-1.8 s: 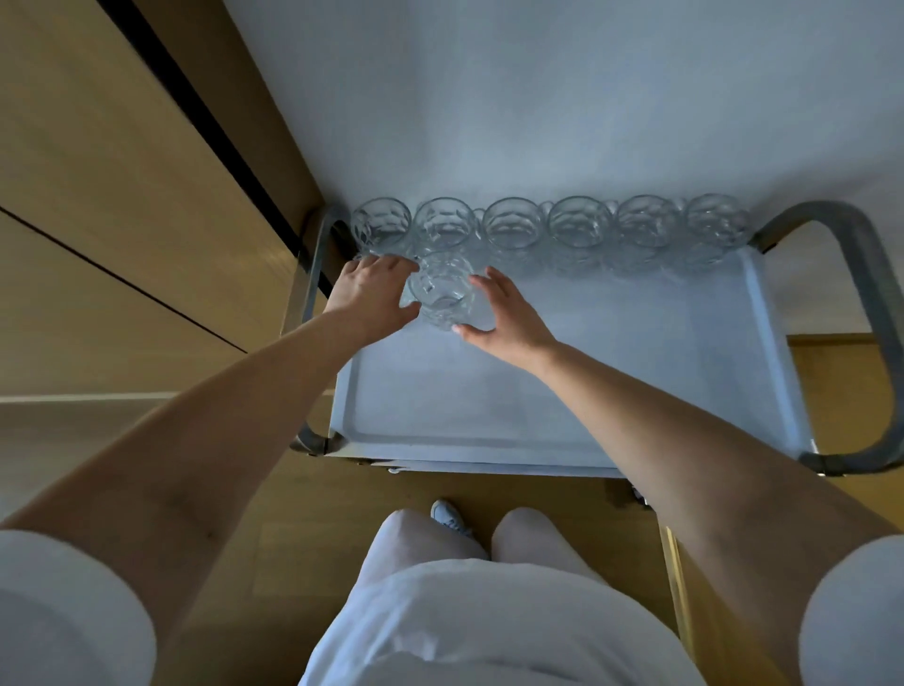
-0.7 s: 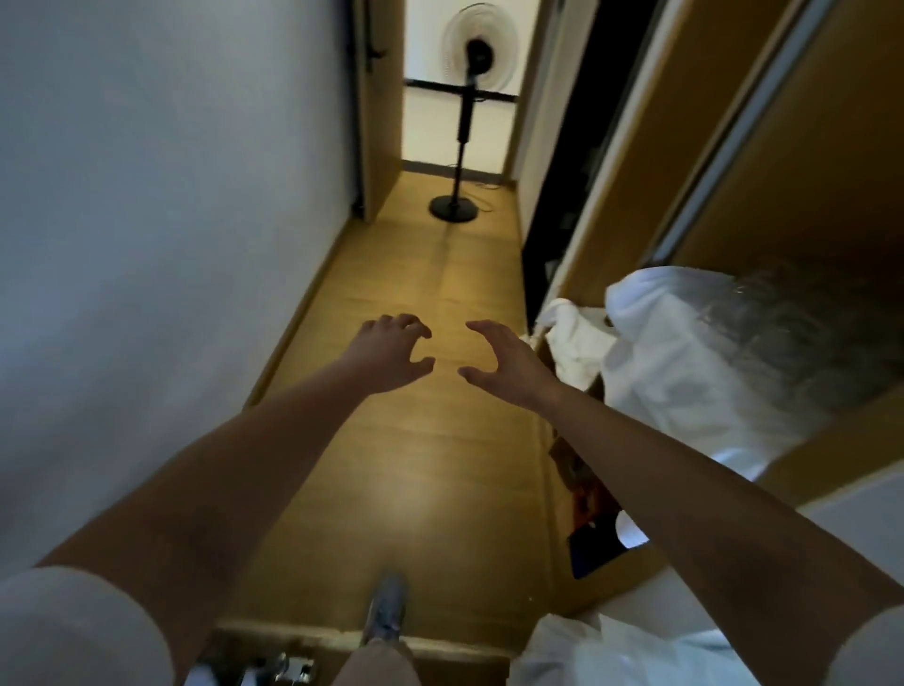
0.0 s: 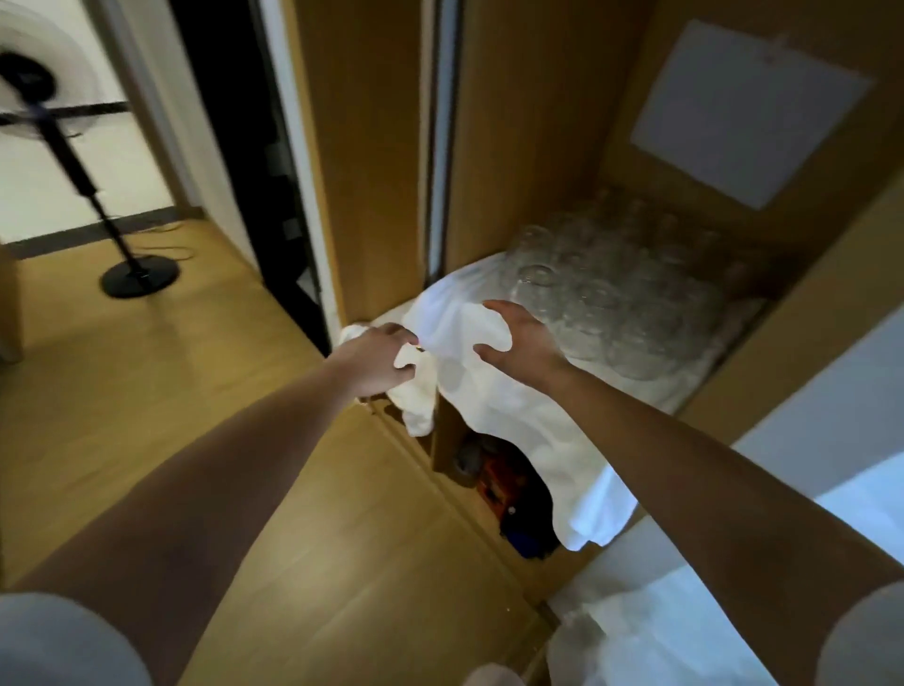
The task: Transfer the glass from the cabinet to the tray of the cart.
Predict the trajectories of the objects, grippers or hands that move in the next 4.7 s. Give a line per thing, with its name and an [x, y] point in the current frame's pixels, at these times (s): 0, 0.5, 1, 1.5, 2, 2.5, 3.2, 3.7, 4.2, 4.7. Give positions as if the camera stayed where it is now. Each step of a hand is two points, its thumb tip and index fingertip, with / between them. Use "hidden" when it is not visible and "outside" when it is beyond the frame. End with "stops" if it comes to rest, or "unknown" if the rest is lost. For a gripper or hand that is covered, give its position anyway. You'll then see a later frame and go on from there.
clear glass mug: [537, 294] [537, 294] [537, 294] [528, 294] [529, 293] [530, 292] [513, 286] [482, 277] [501, 286] [507, 289]
clear glass mug: [593, 311] [593, 311] [593, 311] [593, 311] [579, 312] [579, 316] [583, 317] [568, 326] [574, 324] [575, 330]
left hand: [414, 366]/[416, 337] [514, 318]/[527, 277] [549, 306]/[570, 268] [544, 309]/[572, 275] [550, 307]/[572, 280] [550, 307]/[570, 282] [514, 310]/[535, 265] [481, 298]/[486, 263] [504, 306]/[502, 277] [520, 309]/[510, 268]
right hand: [476, 343]/[487, 300] [558, 294]/[572, 262] [561, 300]/[590, 281] [567, 306]/[606, 280] [569, 287]/[608, 282] [570, 294]/[612, 281] [557, 308]/[600, 296] [542, 328]/[612, 309] [540, 318]/[612, 339] [561, 313]/[617, 334]

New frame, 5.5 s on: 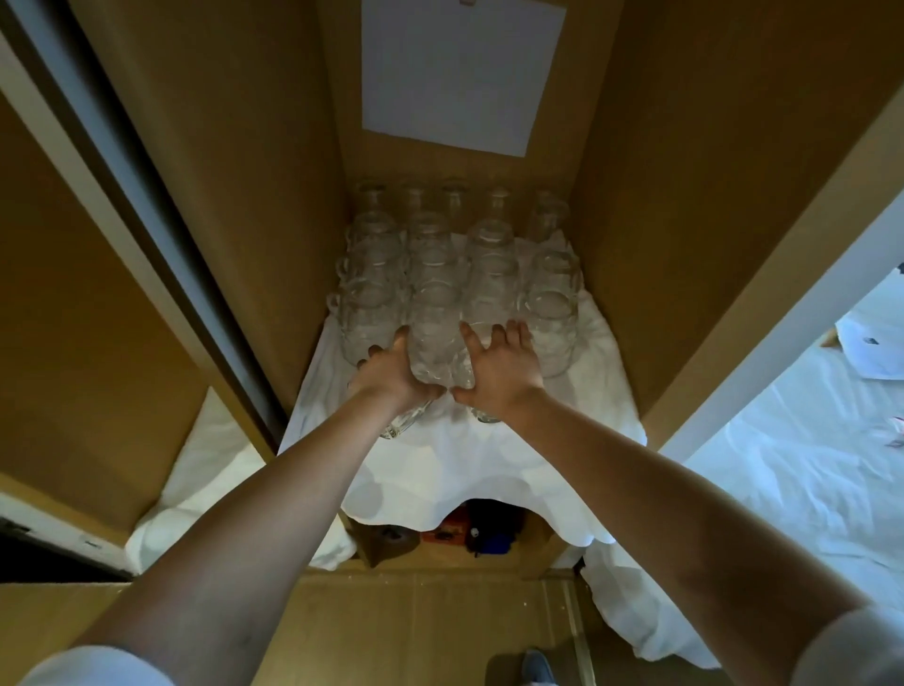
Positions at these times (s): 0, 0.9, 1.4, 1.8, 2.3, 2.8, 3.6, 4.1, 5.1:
clear glass mug: [412, 392] [415, 379] [402, 401] [539, 484] outside outside outside hidden hidden
clear glass mug: [487, 379] [485, 368] [500, 376] [647, 477] outside outside hidden hidden hidden
left hand: [452, 382]/[407, 326] [446, 394]/[402, 333] [436, 410]/[384, 349] [578, 496]/[528, 408] outside outside unknown
right hand: [448, 383]/[466, 314] [458, 390]/[465, 326] [471, 400]/[495, 344] [609, 488]/[669, 431] outside outside unknown

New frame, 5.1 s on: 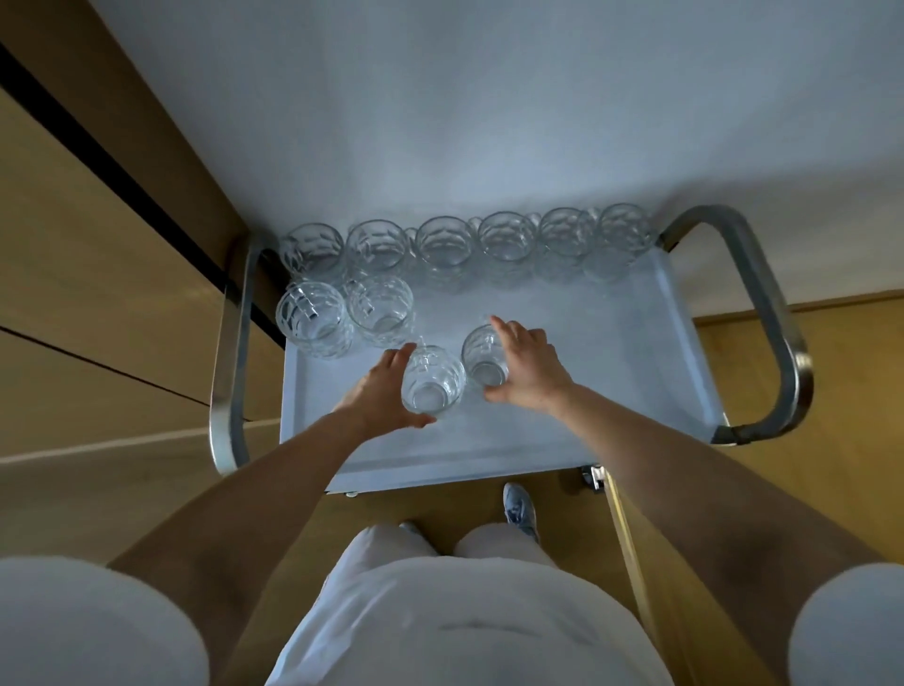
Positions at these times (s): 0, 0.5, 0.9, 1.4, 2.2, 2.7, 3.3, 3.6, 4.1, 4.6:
clear glass mug: [432, 380] [454, 349] [455, 320] [452, 300] [454, 294] [454, 294] hidden hidden hidden hidden
clear glass mug: [490, 356] [512, 331] [510, 304] [510, 300] [515, 297] [515, 297] hidden hidden hidden hidden
left hand: [434, 424]/[412, 341] [466, 385]/[420, 316] [475, 350]/[417, 297] [465, 330]/[410, 276] [453, 324]/[448, 282] [680, 473]/[701, 439] outside outside outside unknown
right hand: [479, 393]/[493, 314] [522, 368]/[505, 286] [522, 340]/[502, 265] [520, 330]/[505, 250] [510, 356]/[532, 308] [708, 489]/[766, 457] outside outside outside unknown

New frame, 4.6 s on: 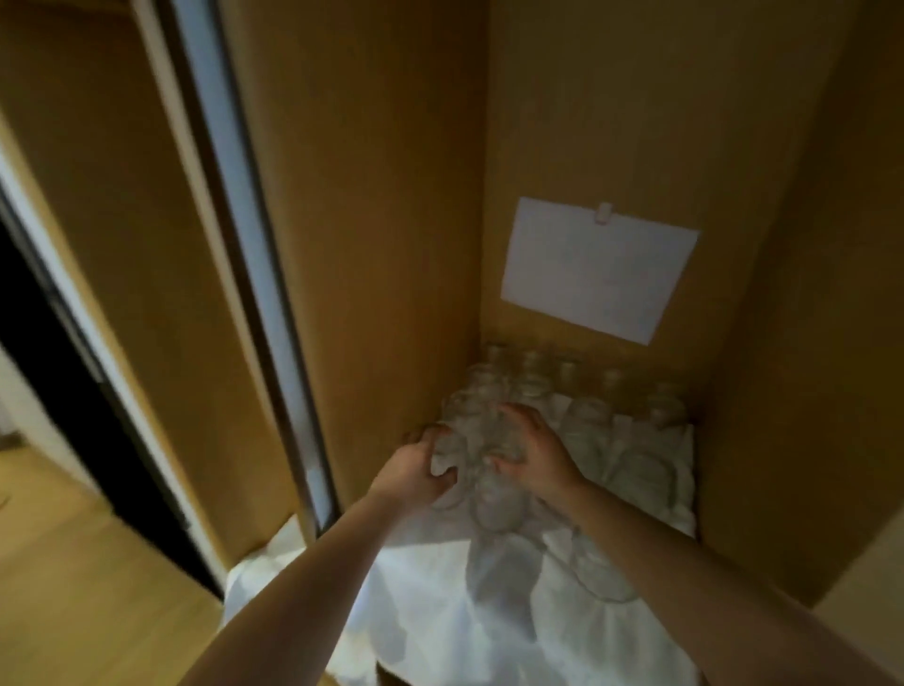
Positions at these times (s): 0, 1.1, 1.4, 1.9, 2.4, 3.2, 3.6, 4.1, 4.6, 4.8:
clear glass mug: [445, 464] [453, 467] [447, 469] [447, 475] [444, 469] [430, 505] [428, 505] [438, 480] [446, 477] [446, 481]
clear glass mug: [499, 488] [493, 483] [491, 486] [505, 490] [521, 506] [511, 534] [509, 536] [508, 504] [513, 506] [515, 510]
left hand: [459, 469]/[445, 429] [463, 464]/[465, 433] [450, 475]/[453, 434] [449, 501]/[434, 448] [451, 502]/[416, 461] [458, 492]/[424, 444] [468, 484]/[444, 452] [464, 469]/[449, 428] [449, 496]/[437, 422] [456, 493]/[452, 416]
right hand: [486, 458]/[498, 407] [466, 459]/[491, 447] [468, 467]/[515, 441] [472, 495]/[514, 475] [485, 513]/[537, 501] [514, 483]/[528, 494] [477, 490]/[533, 465] [479, 479]/[525, 469] [482, 525]/[528, 470] [503, 530]/[521, 455]

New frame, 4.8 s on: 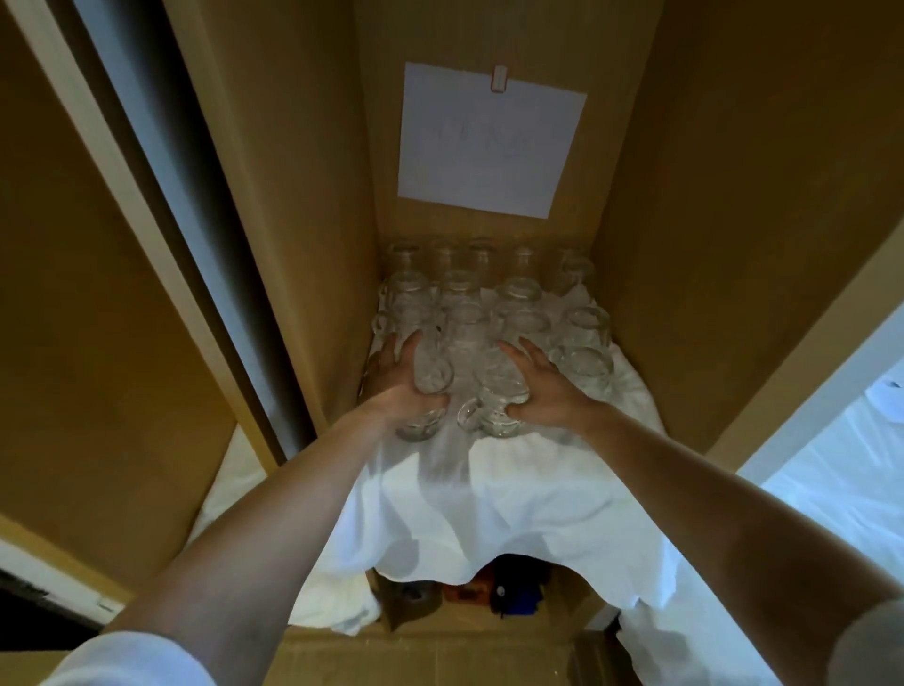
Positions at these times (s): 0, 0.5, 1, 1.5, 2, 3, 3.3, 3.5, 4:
clear glass mug: [422, 393] [420, 391] [425, 394] [427, 387] [479, 386] outside outside hidden hidden
clear glass mug: [500, 392] [502, 390] [489, 393] [489, 390] [538, 417] hidden hidden hidden hidden
left hand: [451, 395]/[415, 325] [440, 399]/[420, 333] [445, 412]/[435, 332] [450, 393]/[434, 328] [505, 411]/[506, 340] outside unknown
right hand: [504, 410]/[498, 339] [490, 405]/[491, 339] [485, 412]/[493, 337] [466, 397]/[507, 333] [517, 417]/[577, 358] unknown

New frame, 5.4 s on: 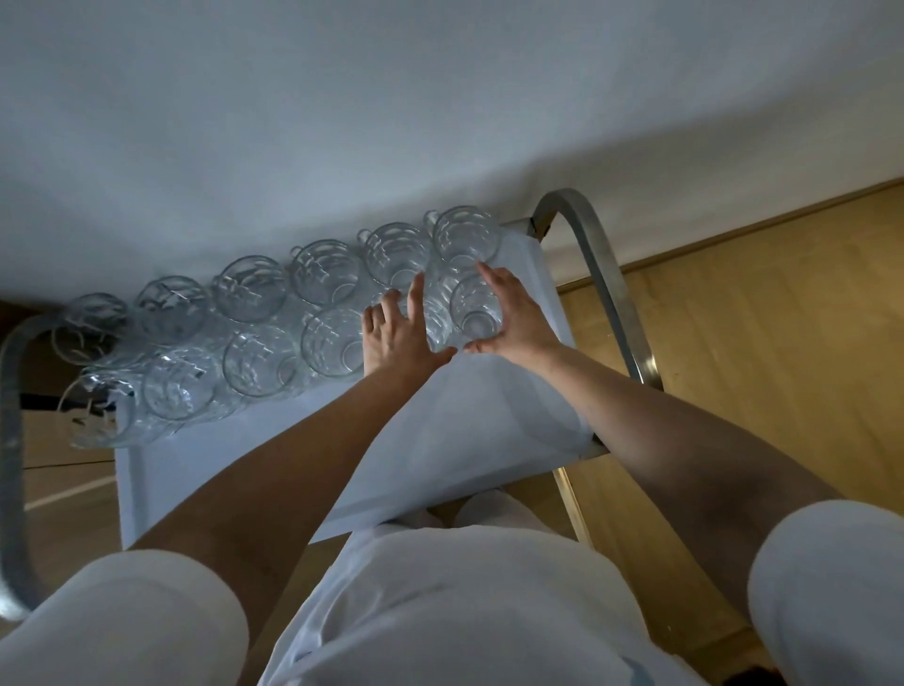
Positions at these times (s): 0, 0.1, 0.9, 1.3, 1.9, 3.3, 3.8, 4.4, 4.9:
left hand: [457, 346]/[410, 268] [456, 347]/[408, 269] [458, 344]/[396, 264] [388, 349]/[340, 287] [633, 333]/[633, 261] outside unknown
right hand: [459, 346]/[478, 261] [459, 347]/[476, 258] [460, 348]/[480, 250] [455, 326]/[478, 257] [691, 335]/[735, 276] outside outside outside outside

